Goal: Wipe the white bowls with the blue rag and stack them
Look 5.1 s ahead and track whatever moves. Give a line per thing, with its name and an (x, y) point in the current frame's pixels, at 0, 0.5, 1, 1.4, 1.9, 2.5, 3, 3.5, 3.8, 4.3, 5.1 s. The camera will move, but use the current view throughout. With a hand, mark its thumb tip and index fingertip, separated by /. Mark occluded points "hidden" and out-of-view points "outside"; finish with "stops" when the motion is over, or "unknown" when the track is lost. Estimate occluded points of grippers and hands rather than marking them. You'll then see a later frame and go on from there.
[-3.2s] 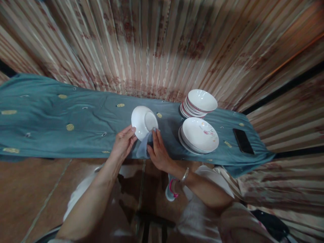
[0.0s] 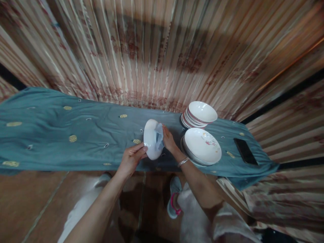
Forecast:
white bowl with dark rim: (152, 139) (149, 138) (148, 137) (151, 135) (159, 140) (153, 144) (155, 146) (155, 146) (155, 147) (156, 146) (154, 144)
light blue rag: (158, 138) (160, 150) (153, 163) (155, 158) (170, 145) (169, 145) (148, 138) (135, 147) (141, 158) (166, 152) (168, 139)
left hand: (150, 148)/(151, 145) (145, 143)/(145, 140) (145, 142)/(145, 138) (150, 147)/(151, 143) (158, 157)/(162, 154) (151, 163)/(159, 163) (149, 156)/(148, 144) (129, 143)/(130, 143) (132, 145)/(130, 143) (142, 149)/(139, 140) (139, 147)/(136, 138)
right hand: (161, 128)/(158, 124) (156, 144)/(155, 134) (156, 157)/(157, 141) (161, 151)/(154, 141) (174, 136)/(168, 132) (168, 135)/(163, 130) (149, 130)/(145, 130) (137, 149)/(131, 151) (147, 161)/(139, 161) (168, 162)/(159, 162) (170, 141)/(164, 137)

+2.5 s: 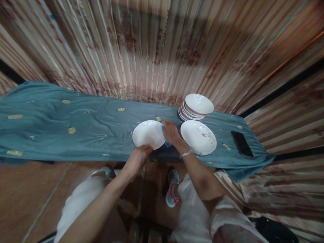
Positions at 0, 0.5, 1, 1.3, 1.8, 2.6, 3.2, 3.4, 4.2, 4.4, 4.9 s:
white bowl with dark rim: (149, 135) (150, 137) (151, 137) (150, 137) (151, 137) (149, 135) (207, 131) (214, 135) (202, 134) stops
light blue rag: (166, 137) (145, 130) (132, 139) (137, 149) (162, 143) (164, 131) (229, 122) (230, 128) (212, 130) (211, 130) (209, 129)
left hand: (147, 154)/(155, 154) (145, 147)/(144, 136) (125, 134)/(127, 135) (129, 136)/(127, 135) (139, 140)/(136, 132) (136, 138)/(133, 130) (189, 133)/(186, 123) (206, 145)/(199, 128) (195, 147)/(186, 127) stops
right hand: (165, 127)/(160, 123) (146, 123)/(142, 123) (134, 141)/(128, 142) (143, 151)/(135, 152) (164, 153)/(155, 153) (166, 132)/(161, 129) (231, 122)/(225, 120) (233, 128)/(227, 127) (215, 128)/(211, 129) (214, 129)/(210, 128) (213, 131)/(208, 130)

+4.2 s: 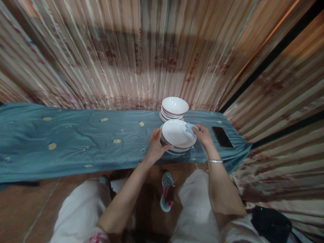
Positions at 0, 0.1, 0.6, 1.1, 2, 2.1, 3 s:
light blue rag: (190, 129) (189, 129) (188, 128) (202, 125) (178, 125) (172, 127) (128, 144)
left hand: (174, 147)/(164, 129) (173, 148)/(164, 129) (172, 148)/(163, 129) (171, 147)/(162, 129) (166, 145)/(157, 131) (159, 143)/(154, 133) (131, 146)/(133, 141)
right hand: (191, 127)/(190, 128) (191, 128)/(189, 128) (191, 129)/(187, 129) (206, 123)/(205, 122) (189, 115)/(186, 113) unknown

